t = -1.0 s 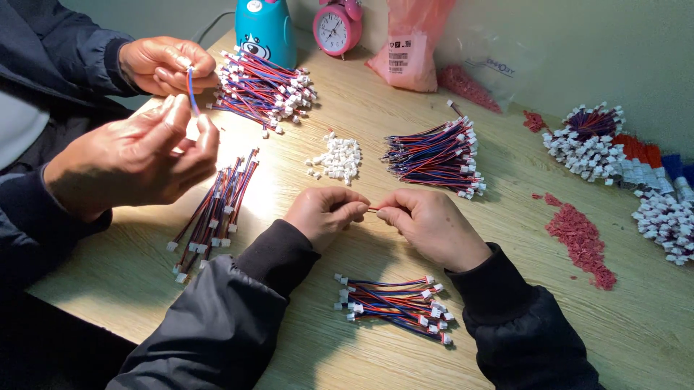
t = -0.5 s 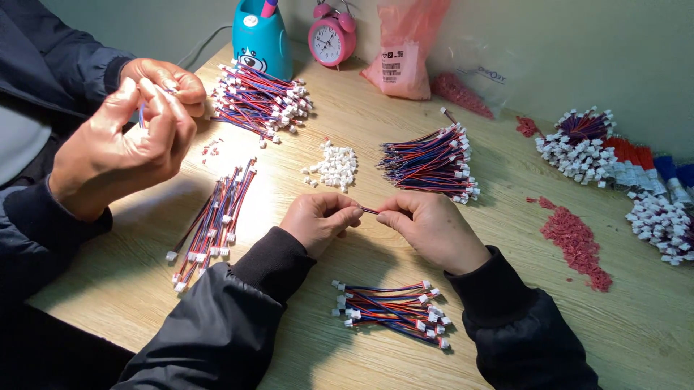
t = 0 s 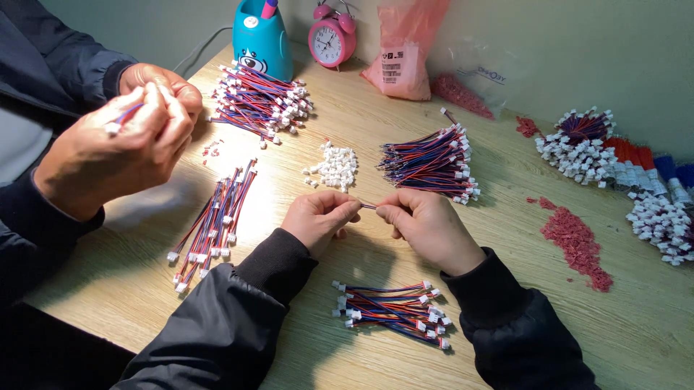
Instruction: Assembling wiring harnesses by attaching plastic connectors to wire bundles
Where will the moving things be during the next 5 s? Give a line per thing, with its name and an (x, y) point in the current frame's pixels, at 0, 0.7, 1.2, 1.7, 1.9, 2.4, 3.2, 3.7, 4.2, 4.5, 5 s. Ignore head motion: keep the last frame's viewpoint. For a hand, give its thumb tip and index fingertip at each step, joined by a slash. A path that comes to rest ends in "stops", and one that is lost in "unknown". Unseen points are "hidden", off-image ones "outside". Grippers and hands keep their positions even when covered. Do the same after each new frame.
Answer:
short multicolored wire harness: (370, 207) (368, 215) (366, 227) (369, 222) stops
left hand: (359, 206)/(359, 205) (359, 209)/(360, 210) (325, 213)/(323, 201) (349, 200)/(350, 205) (350, 208)/(351, 199) (357, 214)/(359, 212) (355, 207)/(358, 205) (348, 201)/(358, 206) (351, 204)/(362, 209) stops
right hand: (382, 210)/(378, 213) (375, 215)/(374, 216) (374, 229)/(374, 229) (376, 225)/(377, 226) (376, 225)/(375, 225) (375, 219)/(375, 222) (380, 220)/(379, 222) (376, 220)/(377, 221) stops

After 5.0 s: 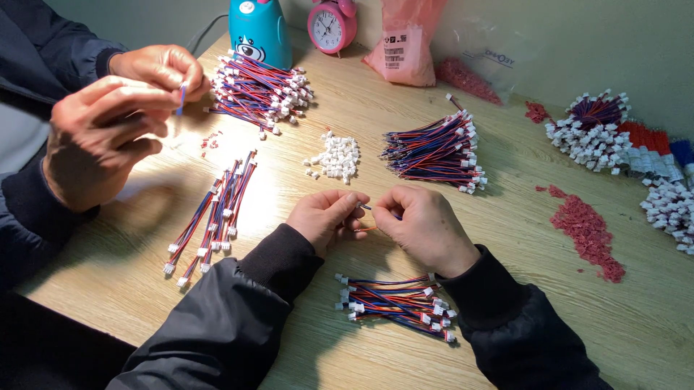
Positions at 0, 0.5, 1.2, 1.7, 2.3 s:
short multicolored wire harness: (371, 212) (368, 209) (370, 208) (369, 208) (362, 198)
right hand: (378, 212)/(378, 215) (378, 210)/(377, 214) (379, 207)/(377, 211) (377, 205)/(376, 208) (367, 199)/(367, 198)

